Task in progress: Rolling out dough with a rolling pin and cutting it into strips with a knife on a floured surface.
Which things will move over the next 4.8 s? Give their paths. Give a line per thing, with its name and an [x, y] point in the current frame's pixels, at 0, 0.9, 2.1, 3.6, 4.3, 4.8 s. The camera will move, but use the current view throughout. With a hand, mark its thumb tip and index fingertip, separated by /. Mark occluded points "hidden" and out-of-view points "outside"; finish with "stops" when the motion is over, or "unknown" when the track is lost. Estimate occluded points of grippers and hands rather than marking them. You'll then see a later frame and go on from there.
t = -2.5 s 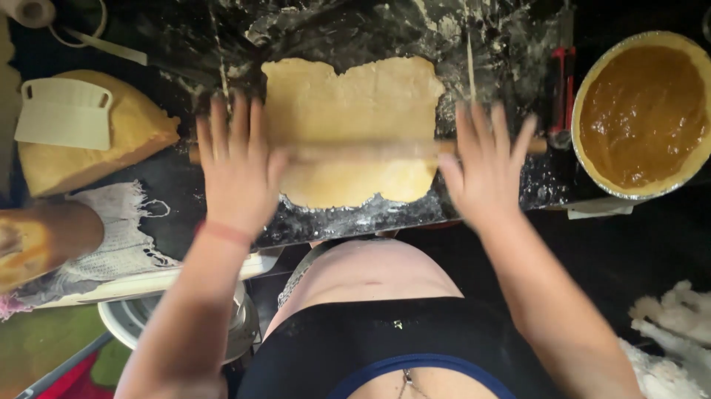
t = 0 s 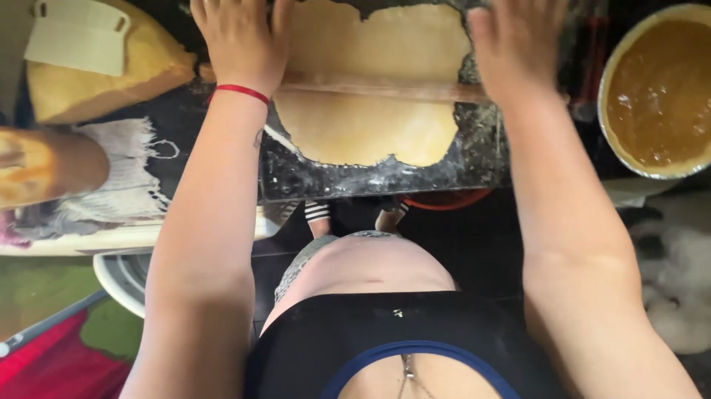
wooden rolling pin: [378, 88] [384, 115] [385, 56] [509, 60] stops
red-handled knife: [591, 44] [591, 44] [591, 44] [573, 18] [376, 113] [327, 145]
right hand: [481, 15]/outside [445, 80]/[469, 34] [456, 79]/[466, 55] [568, 34]/[606, 34] [385, 137]/[379, 115] [354, 152]/[320, 140]

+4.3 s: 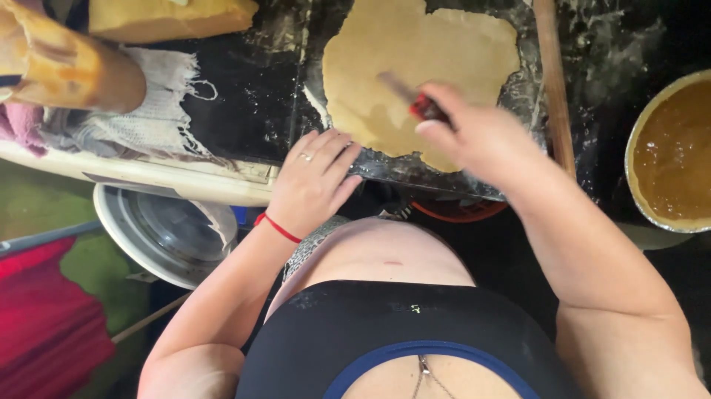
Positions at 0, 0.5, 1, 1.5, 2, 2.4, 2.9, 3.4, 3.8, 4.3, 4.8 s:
red-handled knife: [420, 103] [363, 124] [426, 151] [435, 152] [519, 181] [432, 133] [356, 105] [404, 123] [438, 139] [497, 159] [514, 148]
ragged dough trimming: hidden hidden hidden hidden [387, 146] [291, 123] [274, 121] stops
dough strip: hidden hidden hidden hidden hidden hidden hidden hidden [379, 128] [379, 128] [388, 143]
left hand: [362, 173]/[359, 144] [372, 176]/[369, 145] [379, 180]/[374, 145] [442, 213]/[436, 170] [424, 213]/[431, 167] [349, 174]/[336, 145] [376, 172]/[361, 123] [378, 169]/[366, 120] [436, 204]/[432, 155] [458, 207]/[458, 156] [459, 224]/[455, 174]
right hand: [424, 127]/[422, 106] [388, 137]/[359, 117] [450, 159]/[429, 145] [459, 163]/[442, 148] [548, 192]/[516, 175] [458, 141]/[435, 131] [388, 117]/[355, 100] [432, 134]/[409, 119] [464, 148]/[447, 136] [526, 172]/[505, 159] [536, 156]/[521, 145]

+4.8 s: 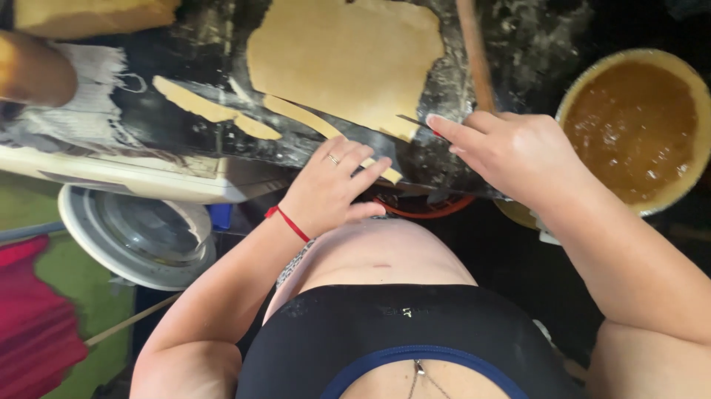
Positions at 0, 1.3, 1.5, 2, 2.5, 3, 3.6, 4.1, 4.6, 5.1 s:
red-handled knife: [433, 127] [331, 93] [363, 105] [391, 116] [471, 139] [361, 79] [275, 61] [341, 82] [372, 96] [426, 114]
dough strip: [331, 132] [315, 136] stops
dough strip: hidden hidden hidden [330, 104] [330, 104] [328, 122] [321, 122] stops
left hand: [387, 208]/[382, 156] [301, 144]/[283, 88] [314, 145]/[290, 91] [399, 182]/[386, 130] [401, 179]/[393, 122] [329, 149]/[311, 100] [304, 131]/[284, 78] [305, 131]/[288, 79] [394, 170]/[380, 115] [426, 175]/[415, 120]
right hand: [457, 136]/[437, 123] [360, 107]/[332, 89] [390, 117]/[365, 102] [415, 127]/[396, 112] [491, 156]/[472, 137] [390, 95]/[361, 75] [307, 74]/[271, 56] [368, 95]/[342, 80] [399, 111]/[380, 94] [451, 127]/[427, 109]

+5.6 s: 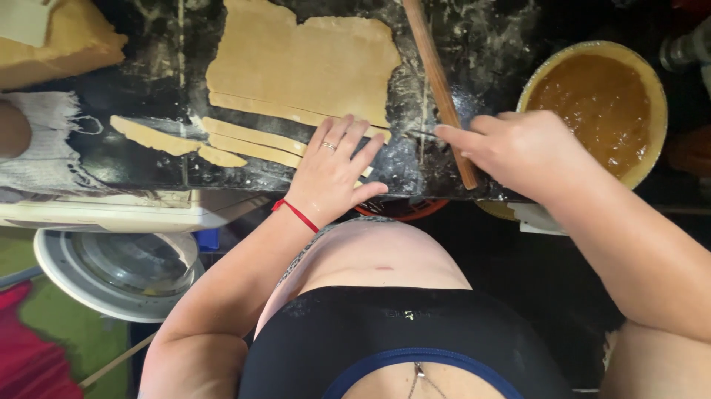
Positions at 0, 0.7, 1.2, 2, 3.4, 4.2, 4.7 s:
red-handled knife: [440, 135] [277, 83] [233, 75] [314, 90] [443, 109] [275, 64] [240, 66]
dough strip: [298, 114] [297, 119] [284, 125] stops
dough strip: hidden hidden hidden [287, 96] [302, 101] [287, 118] [287, 118]
left hand: [393, 189]/[384, 135] [282, 159]/[253, 102] [262, 161]/[241, 111] [280, 145]/[253, 95] [386, 186]/[375, 131] [271, 140]/[243, 100] [253, 132]/[236, 74]
right hand: [469, 144]/[444, 129] [313, 97]/[279, 81] [267, 86]/[234, 73] [344, 99]/[315, 88] [474, 120]/[447, 107] [309, 79]/[273, 59] [270, 78]/[238, 60]

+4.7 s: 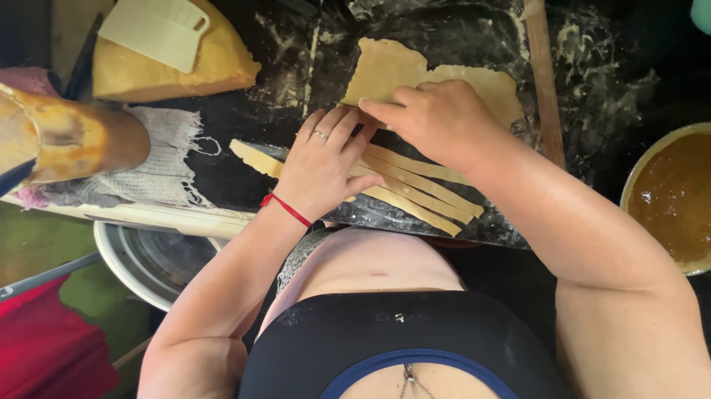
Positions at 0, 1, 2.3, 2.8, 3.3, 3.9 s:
red-handled knife: [367, 107] [450, 132] [572, 158] [444, 116] [377, 101] [442, 117]
dough strip: hidden [412, 128] [427, 139] [420, 158] stops
left hand: [389, 183]/[373, 121] [475, 204]/[467, 149] [491, 220]/[489, 168] [412, 180]/[389, 130] [407, 177]/[383, 115] [403, 169]/[386, 118]
right hand: [391, 121]/[368, 103] [479, 147]/[459, 132] [603, 164]/[579, 158] [475, 131]/[450, 115] [403, 109]/[379, 94] [497, 120]/[448, 111]

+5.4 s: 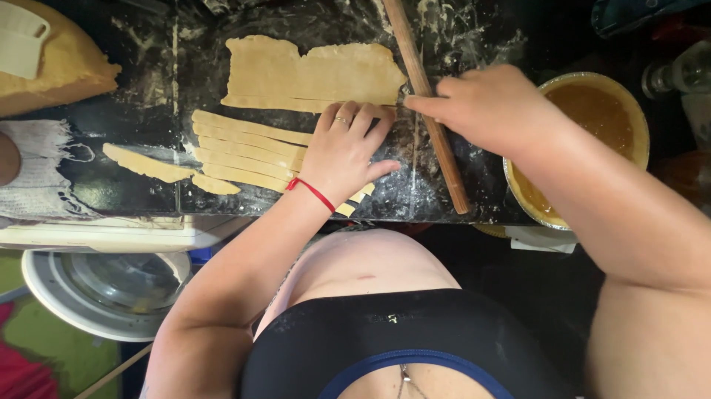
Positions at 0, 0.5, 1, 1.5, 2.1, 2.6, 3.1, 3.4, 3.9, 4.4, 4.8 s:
red-handled knife: [411, 105] [445, 107] [393, 105] [264, 75] [258, 79] [322, 84] [339, 86] [374, 87] [396, 88] [438, 90] [438, 87]
dough strip: [306, 105] [305, 107] [318, 123] [292, 125] stops
left hand: [398, 168]/[390, 114] [399, 184]/[388, 130] [343, 160]/[327, 109] [277, 155]/[251, 95] [277, 146]/[252, 87] [285, 146]/[262, 90] [374, 156]/[353, 92] [373, 156]/[351, 97] [410, 162]/[396, 98] [411, 157]/[395, 100] [394, 173]/[383, 117]
right hand: [454, 117]/[411, 98] [484, 116]/[449, 100] [423, 111]/[396, 98] [303, 84]/[264, 67] [294, 87]/[256, 73] [380, 87]/[321, 74] [385, 91]/[341, 75] [424, 94]/[376, 77] [439, 92]/[399, 81] [483, 94]/[440, 85] [471, 93]/[440, 75]

